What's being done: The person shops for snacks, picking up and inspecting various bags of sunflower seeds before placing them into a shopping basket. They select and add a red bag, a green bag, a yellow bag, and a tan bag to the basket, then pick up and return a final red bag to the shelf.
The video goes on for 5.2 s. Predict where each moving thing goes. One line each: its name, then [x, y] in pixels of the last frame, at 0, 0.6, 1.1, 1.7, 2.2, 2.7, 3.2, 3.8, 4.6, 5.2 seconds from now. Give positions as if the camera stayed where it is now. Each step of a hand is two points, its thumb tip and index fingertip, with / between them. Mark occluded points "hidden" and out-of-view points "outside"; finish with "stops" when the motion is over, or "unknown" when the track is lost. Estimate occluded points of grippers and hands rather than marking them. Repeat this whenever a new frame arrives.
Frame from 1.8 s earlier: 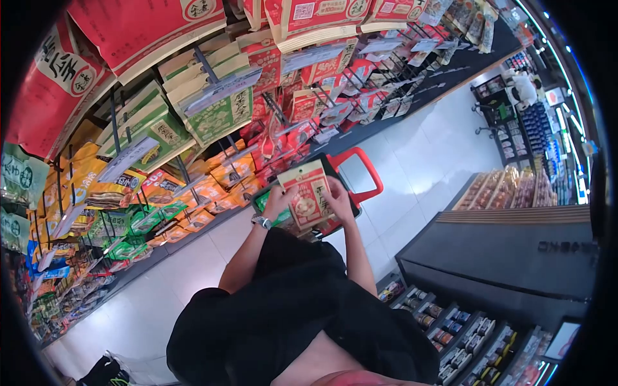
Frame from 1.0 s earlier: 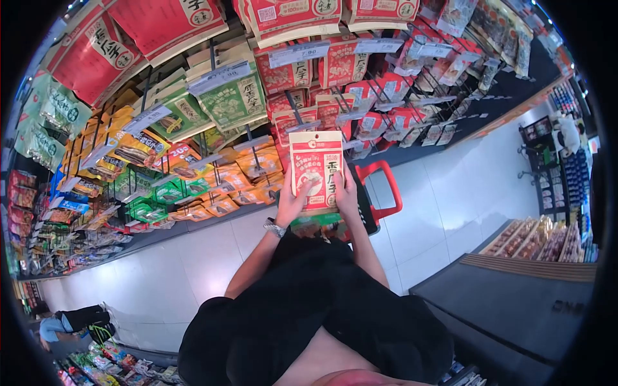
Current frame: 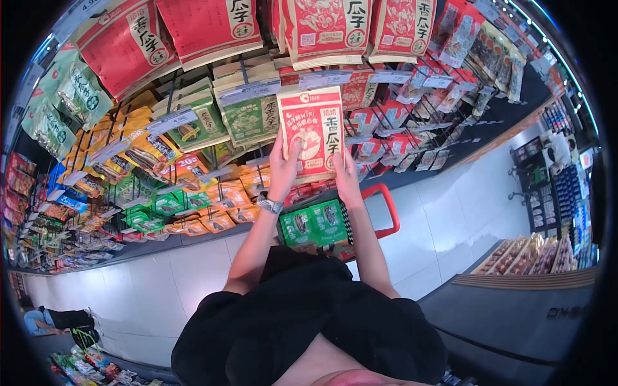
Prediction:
red and tan sunflower seed bag: [312, 135] [317, 125] [318, 121] [311, 103] stops
red snack pouch with clear window: hidden hidden hidden hidden [350, 245] [349, 241] [348, 243] [357, 237] [381, 179] [378, 226]
left hand: [300, 142]/[289, 123] [302, 132]/[290, 112] [302, 130]/[290, 115] [324, 193]/[325, 186] [335, 298]/[399, 300] [363, 269]/[415, 281] [407, 281]/[442, 276] [435, 295]/[464, 292] [308, 345]/[361, 355] [329, 218]/[338, 189]
right hand: [336, 154]/[333, 141] [340, 146]/[338, 133] [341, 141]/[341, 127] [338, 184]/[339, 177] [351, 252]/[349, 253] [352, 242]/[353, 245] [353, 249]/[358, 251] [364, 234]/[362, 235] [421, 170]/[415, 170] [415, 202]/[392, 180]

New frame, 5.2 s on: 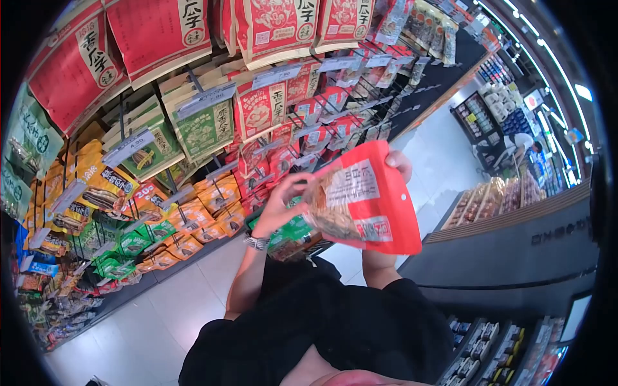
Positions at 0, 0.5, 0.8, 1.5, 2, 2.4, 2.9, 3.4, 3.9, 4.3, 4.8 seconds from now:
red snack pouch with clear window: [362, 200] [387, 180] [383, 150] [368, 93] [368, 90] [365, 91] [346, 85] [336, 85] stops
black shopping basket with red handle: [293, 234] [293, 234] [293, 234] [293, 234] [293, 234] [293, 234] [293, 234] [293, 234] [299, 221] [292, 224] [291, 224]
left hand: [311, 207]/[311, 178] [363, 224]/[359, 189] [371, 177]/[363, 159] [375, 124]/[363, 110] [378, 119]/[365, 106] [378, 114]/[363, 106] [356, 147]/[339, 134] [289, 230]/[282, 226] [264, 267]/[262, 268] [249, 267]/[247, 269] [256, 262]/[255, 263]
right hand: [393, 169]/[370, 154] [384, 133]/[370, 148] [417, 119]/[394, 112] [382, 65]/[381, 64] [380, 62]/[386, 61] [375, 65]/[379, 59] [362, 100]/[357, 98] [360, 97]/[368, 95] [359, 191]/[364, 190] [351, 198]/[361, 195] [357, 194]/[361, 196]

